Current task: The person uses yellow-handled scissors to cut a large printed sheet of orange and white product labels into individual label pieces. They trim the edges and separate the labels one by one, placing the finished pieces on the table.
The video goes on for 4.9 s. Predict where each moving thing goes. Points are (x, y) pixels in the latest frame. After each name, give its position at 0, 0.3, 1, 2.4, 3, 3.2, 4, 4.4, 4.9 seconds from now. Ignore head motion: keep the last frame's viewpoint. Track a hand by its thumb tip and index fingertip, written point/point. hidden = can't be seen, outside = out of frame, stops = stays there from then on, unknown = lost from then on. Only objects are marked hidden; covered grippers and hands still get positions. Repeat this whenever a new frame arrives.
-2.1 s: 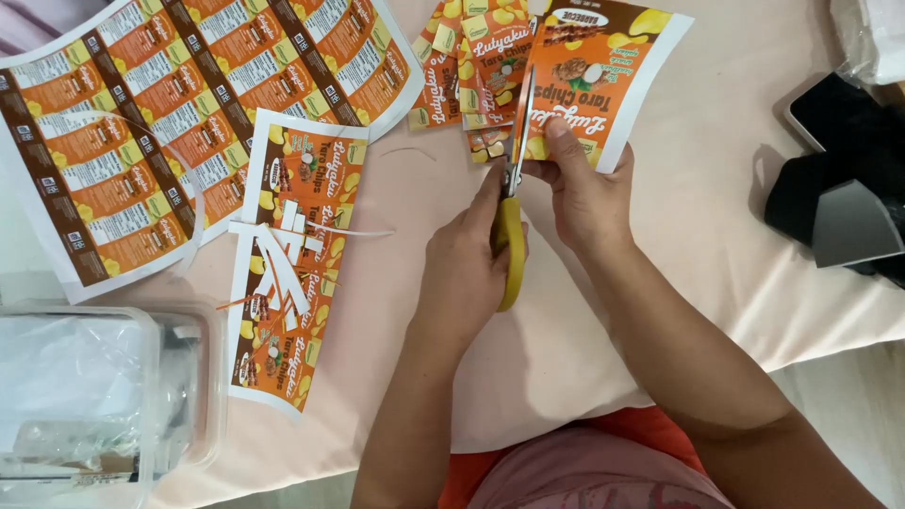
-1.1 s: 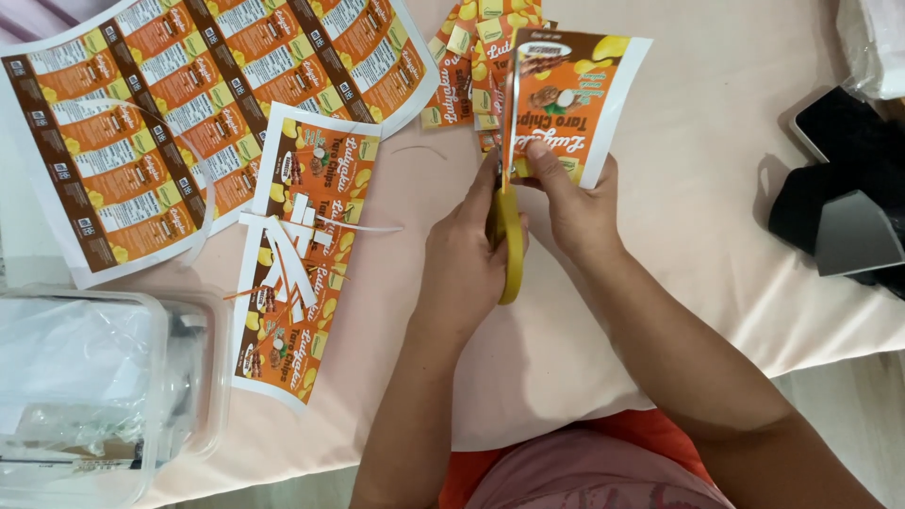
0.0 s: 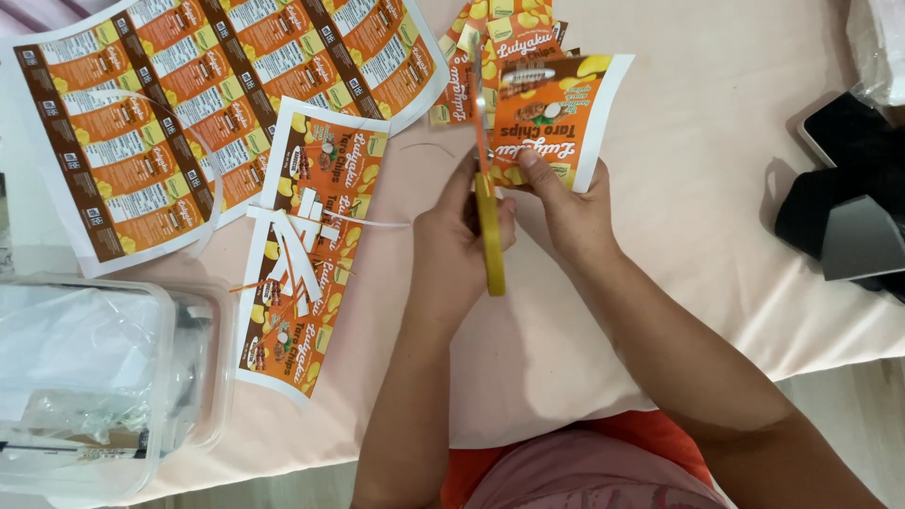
yellow-handled scissors: (485, 187) (405, 173) (413, 170) (545, 216) (541, 214) (540, 212) (541, 210) (533, 208) (533, 208)
single taro chips label: (554, 120) (536, 131) (526, 162) (639, 84) (638, 85) (639, 83) (643, 79) (619, 80) (620, 80)
left hand: (512, 205)/(480, 148) (425, 166)/(410, 142) (457, 177)/(414, 130) (561, 237)/(538, 170) (557, 235)/(536, 165) (554, 234)/(537, 165) (553, 234)/(541, 171) (553, 227)/(529, 165) (546, 228)/(530, 166)
right hand: (517, 147)/(521, 147) (517, 156)/(535, 139) (572, 155)/(561, 80) (583, 136)/(650, 65) (579, 136)/(643, 64) (580, 135)/(643, 64) (578, 133)/(642, 64) (552, 146)/(623, 64) (552, 143)/(625, 60)

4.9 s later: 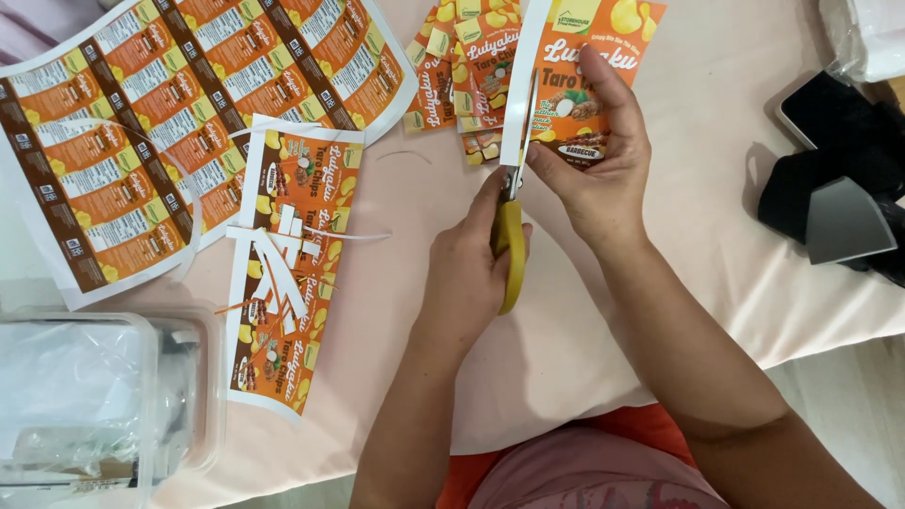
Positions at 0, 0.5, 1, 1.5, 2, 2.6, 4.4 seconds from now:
yellow-handled scissors: (509, 212) (496, 213) (495, 213) (489, 215) (487, 218) (364, 197) (360, 221)
single taro chips label: (585, 78) (550, 98) (542, 107) (531, 112) (517, 119) (511, 86) (432, 146)
strip of four taro chips labels: (293, 264) (293, 264) (293, 264) (293, 264) (293, 264) (293, 264) (363, 67)
left hand: (524, 231)/(504, 170) (520, 226)/(493, 159) (518, 226)/(486, 157) (513, 224)/(482, 153) (508, 219)/(473, 157) (371, 172)/(357, 158) (392, 212)/(320, 171)
right hand: (523, 146)/(589, 57) (505, 164)/(556, 77) (499, 167)/(539, 85) (491, 176)/(529, 93) (486, 180)/(513, 103) (520, 123)/(541, 41) (418, 6)/(432, 11)

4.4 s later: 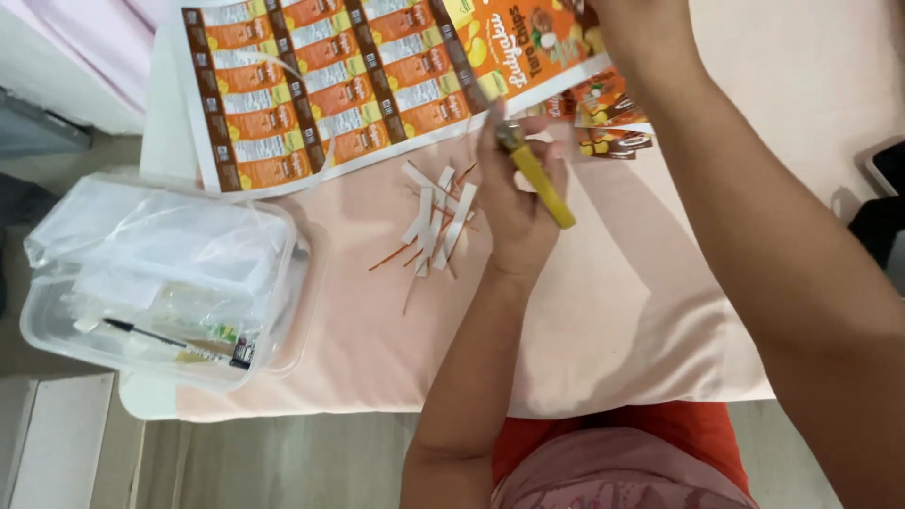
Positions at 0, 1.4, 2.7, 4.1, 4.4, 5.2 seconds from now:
yellow-handled scissors: (520, 153) (497, 140) (450, 137) (630, 184) (636, 196) (631, 192)
strip of four taro chips labels: (544, 35) (725, 92) (574, 73) (806, 71) (796, 79) (774, 86)
left hand: (553, 148)/(501, 104) (531, 148)/(493, 113) (483, 119)/(446, 100) (657, 202)/(615, 153) (654, 218)/(622, 155) (650, 214)/(617, 153)
right hand: outside/(611, 3) (758, 106)/(747, 107) (617, 173)/(607, 177) (778, 98)/(880, 31) (774, 99)/(864, 33) (755, 104)/(838, 38)

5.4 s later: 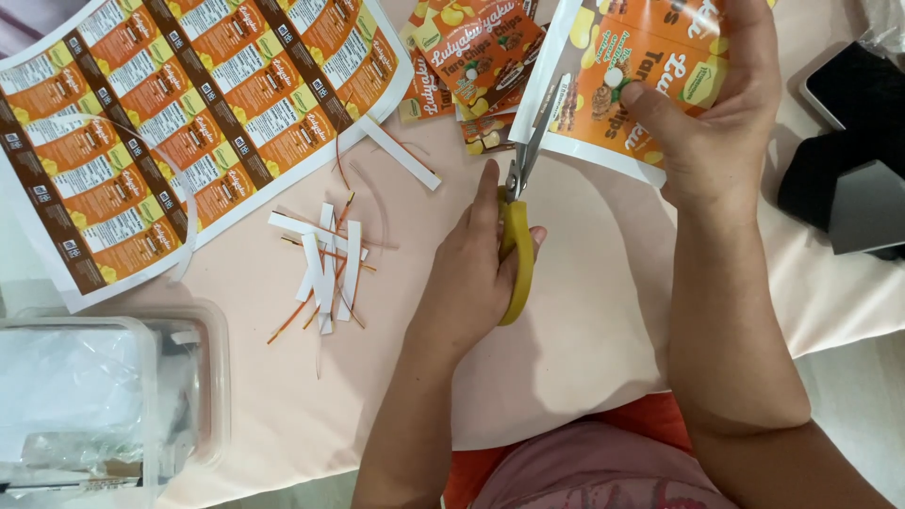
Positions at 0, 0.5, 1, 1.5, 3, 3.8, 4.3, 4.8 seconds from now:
yellow-handled scissors: (513, 212) (513, 213) (511, 212) (511, 210) (497, 210) (482, 215) (484, 218) (478, 223)
strip of four taro chips labels: (646, 57) (645, 58) (644, 58) (646, 52) (613, 54) (579, 55) (571, 54) (556, 49)
left hand: (538, 236)/(491, 165) (537, 236)/(490, 164) (536, 235)/(491, 166) (532, 238)/(494, 166) (521, 230)/(485, 164) (508, 224)/(467, 149) (509, 225)/(465, 142) (496, 225)/(450, 152)
right hand: (629, 86)/outside (626, 86)/outside (625, 84)/outside (628, 82)/outside (588, 105)/outside (548, 126)/(629, 5) (542, 127)/(616, 14) (526, 145)/(577, 49)

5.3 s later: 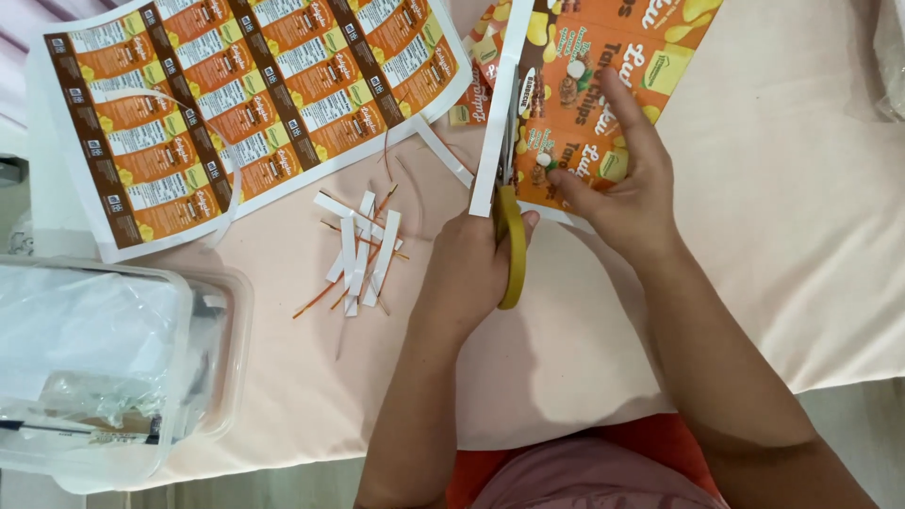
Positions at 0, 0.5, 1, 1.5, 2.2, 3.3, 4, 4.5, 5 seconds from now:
yellow-handled scissors: (508, 209) (528, 209) (545, 218) (541, 220) (546, 222) (538, 222) stops
strip of four taro chips labels: (601, 78) (635, 83) (664, 102) (660, 102) (658, 107) (641, 109) (639, 109) (627, 112) (626, 108)
left hand: (532, 218)/(511, 217) (543, 217)/(520, 146) (563, 234)/(545, 166) (558, 231)/(539, 195) (553, 229)/(542, 152) (554, 236)/(540, 167) (554, 232)/(537, 153) (548, 227)/(528, 141) (548, 228)/(525, 138)
right hand: (553, 169)/(611, 74) (683, 118)/(729, 36) (652, 118)/(738, 23) (643, 114)/(737, 24) (649, 118)/(720, 29) (623, 129)/(704, 31) (617, 134)/(699, 32) (597, 145)/(676, 44) (594, 145)/(676, 43)

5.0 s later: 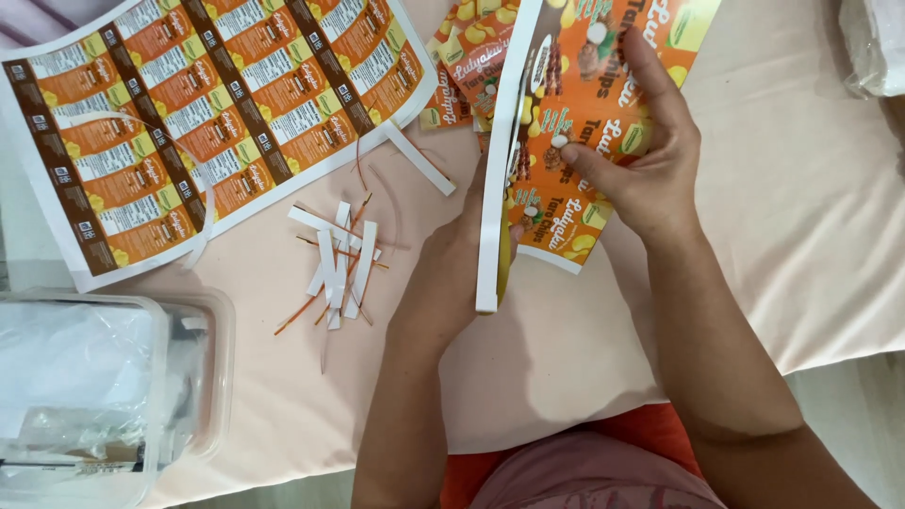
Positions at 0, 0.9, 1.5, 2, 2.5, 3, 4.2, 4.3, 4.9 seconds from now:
yellow-handled scissors: (505, 226) (499, 231) (496, 224) (497, 227) (504, 225) (483, 227) (510, 227) (509, 227) (520, 168)
strip of four taro chips labels: (588, 107) (582, 106) (583, 101) (585, 104) (584, 102) (566, 121) (580, 181) stops
left hand: (519, 233)/(490, 143) (513, 224)/(482, 141) (511, 223)/(471, 134) (512, 220)/(475, 133) (511, 212)/(473, 121) (498, 224)/(465, 132) (522, 236)/(500, 147) stops
right hand: (560, 146)/(632, 40) (550, 158)/(615, 53) (546, 176)/(614, 71) (543, 178)/(613, 72) (544, 182)/(612, 77) (561, 223)/(576, 111) (592, 132)/(645, 42) (591, 132)/(645, 44) (583, 139)/(635, 49)

